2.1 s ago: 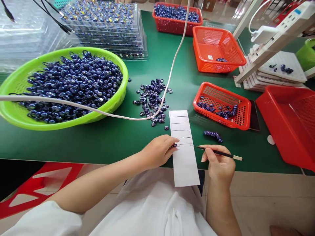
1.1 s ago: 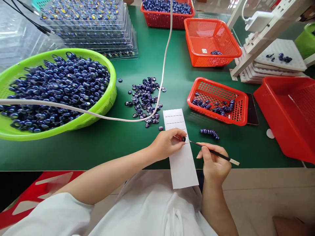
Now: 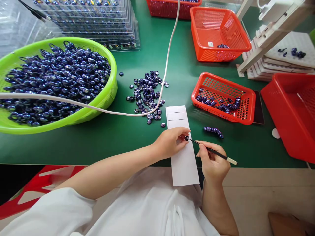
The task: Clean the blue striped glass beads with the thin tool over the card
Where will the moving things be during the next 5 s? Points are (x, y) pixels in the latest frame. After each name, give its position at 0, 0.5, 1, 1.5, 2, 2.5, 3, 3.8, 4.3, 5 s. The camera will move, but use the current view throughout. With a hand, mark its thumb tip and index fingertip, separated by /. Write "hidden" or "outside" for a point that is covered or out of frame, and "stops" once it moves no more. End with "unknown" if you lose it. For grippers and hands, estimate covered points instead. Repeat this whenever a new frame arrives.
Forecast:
thin black tweezers with a pale end: (214, 151) (207, 156) (209, 154) (209, 150) (211, 150) (227, 156) (238, 161) (232, 157) (200, 146) (199, 149)
blue striped glass bead: (187, 138) (185, 137) (185, 136) (185, 137) (185, 138) (195, 133) (205, 128) (203, 132) stops
left hand: (185, 141)/(190, 133) (184, 140)/(189, 131) (183, 139)/(190, 130) (183, 140)/(190, 130) (183, 140)/(190, 131) (157, 121)/(164, 114) (205, 131)/(207, 126) (190, 128)/(195, 127) (166, 150)/(174, 149) (168, 151)/(174, 148)
right hand: (201, 145)/(202, 144) (196, 152)/(194, 149) (198, 149)/(198, 145) (198, 147)/(198, 141) (200, 146)/(199, 142) (218, 148)/(219, 148) (232, 153)/(233, 152) (223, 148)/(224, 147) (190, 145)/(192, 145) (188, 146)/(189, 146)

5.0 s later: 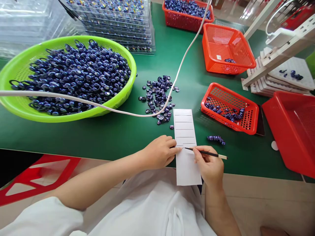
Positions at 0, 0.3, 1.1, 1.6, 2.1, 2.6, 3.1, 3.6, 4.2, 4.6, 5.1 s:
thin black tweezers with a pale end: (206, 153) (206, 153) (225, 158) (223, 156) (221, 159) (218, 157) (218, 156) stops
left hand: (175, 152)/(181, 151) (175, 152)/(180, 151) (185, 142)/(192, 141) (192, 142)/(196, 138) stops
right hand: (195, 150)/(195, 150) (195, 151)/(195, 150) (215, 153)/(219, 154) (213, 150)/(215, 151) (208, 152)/(210, 150) (207, 151)/(209, 150) (207, 150)/(208, 149) stops

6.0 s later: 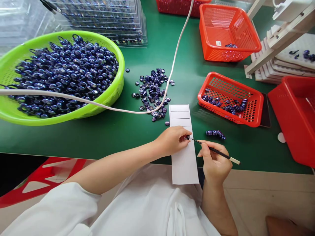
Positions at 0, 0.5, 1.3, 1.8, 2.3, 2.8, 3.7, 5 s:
thin black tweezers with a pale end: (216, 151) (215, 150) (218, 156) (212, 152) (220, 153) (238, 163) (237, 163) (201, 146)
blue striped glass bead: (188, 137) (188, 137) (186, 136) (186, 138) (181, 129) hidden hidden (203, 132)
left hand: (187, 140)/(192, 136) (187, 140)/(192, 136) (185, 139)/(191, 135) (186, 140)/(192, 136) (178, 130)/(186, 126) (201, 136)/(206, 128) (206, 134)/(204, 133) (167, 148)/(173, 147)
right hand: (204, 144)/(204, 143) (203, 144)/(203, 143) (204, 148)/(207, 146) (199, 147)/(200, 143) (208, 147)/(210, 146) (232, 154)/(235, 156) (230, 154)/(232, 155) (189, 143)/(191, 143)

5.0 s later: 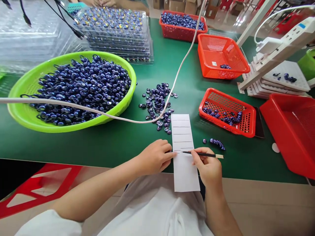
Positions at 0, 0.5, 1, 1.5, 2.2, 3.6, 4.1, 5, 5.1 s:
thin black tweezers with a pale end: (203, 154) (200, 154) (203, 156) (206, 156) (227, 160) (219, 159) stops
left hand: (171, 156)/(177, 156) (172, 157)/(176, 156) (172, 156)/(177, 156) (172, 156)/(177, 155) (197, 149)/(196, 148) (189, 150)/(198, 138) (190, 150)/(197, 139) stops
right hand: (192, 152)/(194, 152) (190, 152)/(191, 152) (192, 153)/(192, 153) (195, 154)/(196, 155) (220, 154)/(221, 156) (208, 153)/(208, 152) stops

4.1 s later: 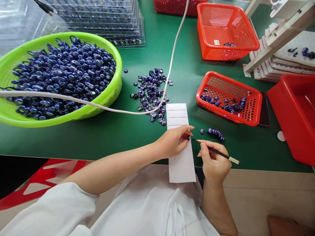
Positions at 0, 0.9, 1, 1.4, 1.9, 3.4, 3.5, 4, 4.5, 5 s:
thin black tweezers with a pale end: (215, 151) (216, 151) (216, 151) (215, 151) (211, 157) (214, 149) (215, 150) (222, 152) (238, 159) (237, 158)
left hand: (186, 141)/(194, 130) (188, 141)/(193, 130) (188, 141)/(193, 130) (188, 141)/(193, 130) (188, 140)/(191, 128) (187, 141)/(193, 128) (187, 141)/(193, 128) (162, 118)/(170, 111) (203, 134)/(206, 132) (201, 131)/(203, 131)
right hand: (203, 144)/(204, 143) (204, 145)/(205, 143) (204, 145)/(205, 143) (203, 145)/(204, 143) (199, 150)/(197, 148) (202, 144)/(202, 142) (203, 143)/(202, 141) (213, 145)/(213, 144) (232, 150)/(233, 150) (229, 149)/(230, 150)

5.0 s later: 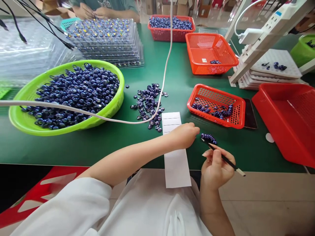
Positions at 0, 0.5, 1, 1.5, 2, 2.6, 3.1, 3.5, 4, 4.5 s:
thin black tweezers with a pale end: (224, 157) (196, 149) (191, 146) (192, 147) (197, 148) (213, 149) (212, 151) (211, 151) (205, 153) (204, 153)
left hand: (193, 135)/(196, 136) (161, 147)/(167, 147) (161, 150)/(169, 149) (162, 150)/(169, 149) (161, 149)/(169, 148) (183, 142)/(184, 139) (183, 142)/(181, 140) (182, 146)/(181, 141) (181, 146)/(185, 138) (181, 145)/(185, 137)
right hand: (217, 150)/(218, 150) (187, 147)/(188, 146) (181, 145)/(184, 146) (182, 146)/(184, 146) (188, 145)/(190, 146) (206, 144)/(208, 146) (204, 145)/(206, 146) (203, 145)/(205, 146) (194, 148)/(195, 147) (192, 148)/(194, 147)

